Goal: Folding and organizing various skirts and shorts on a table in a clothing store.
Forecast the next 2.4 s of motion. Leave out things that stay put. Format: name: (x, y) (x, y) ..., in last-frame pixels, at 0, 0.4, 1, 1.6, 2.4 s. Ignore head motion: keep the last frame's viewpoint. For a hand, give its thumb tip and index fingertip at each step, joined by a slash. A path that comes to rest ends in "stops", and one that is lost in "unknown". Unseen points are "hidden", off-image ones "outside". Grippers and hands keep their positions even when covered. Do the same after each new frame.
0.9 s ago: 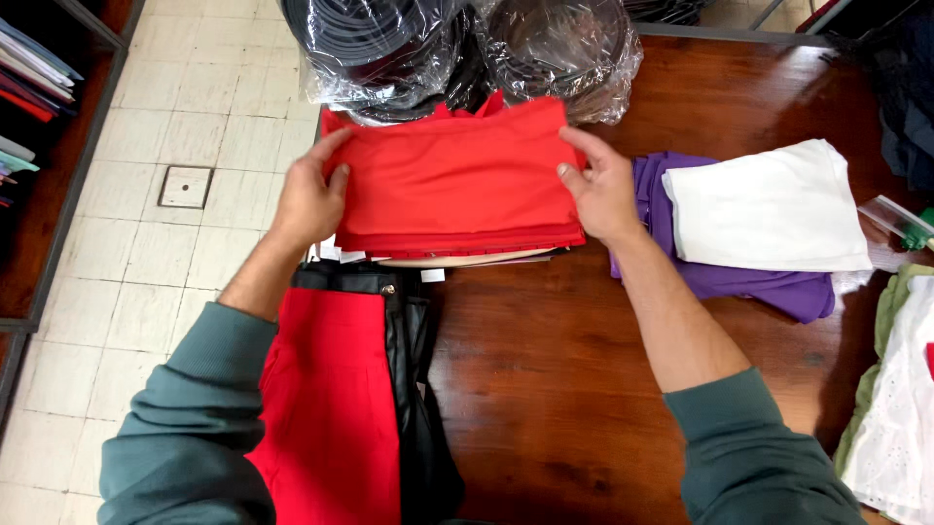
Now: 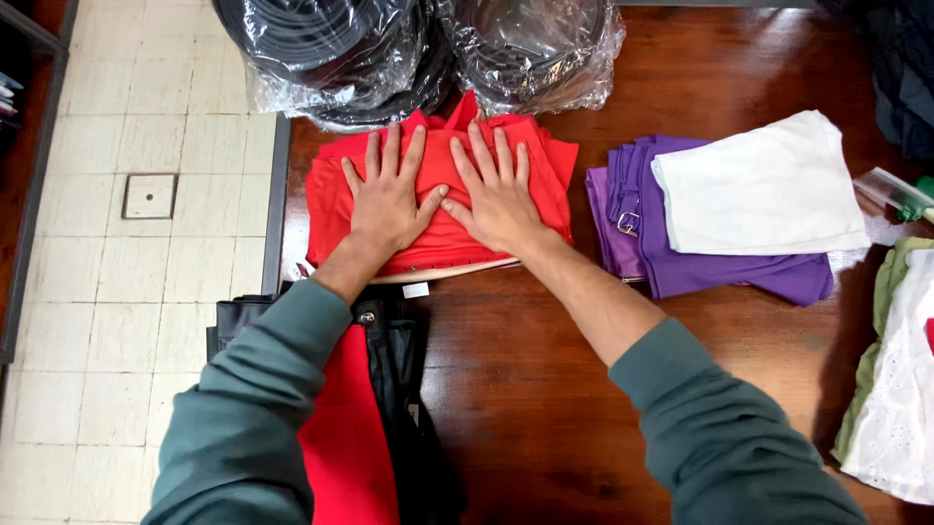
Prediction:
white shorts: (759, 190) (759, 190) (770, 217) (726, 495) (729, 493)
left hand: (442, 187)/(422, 128) (445, 194)/(412, 125) (656, 457)/(649, 422) outside/(790, 504) outside
right hand: (447, 200)/(453, 141) (561, 202)/(580, 163) (818, 292)/(812, 291) outside outside

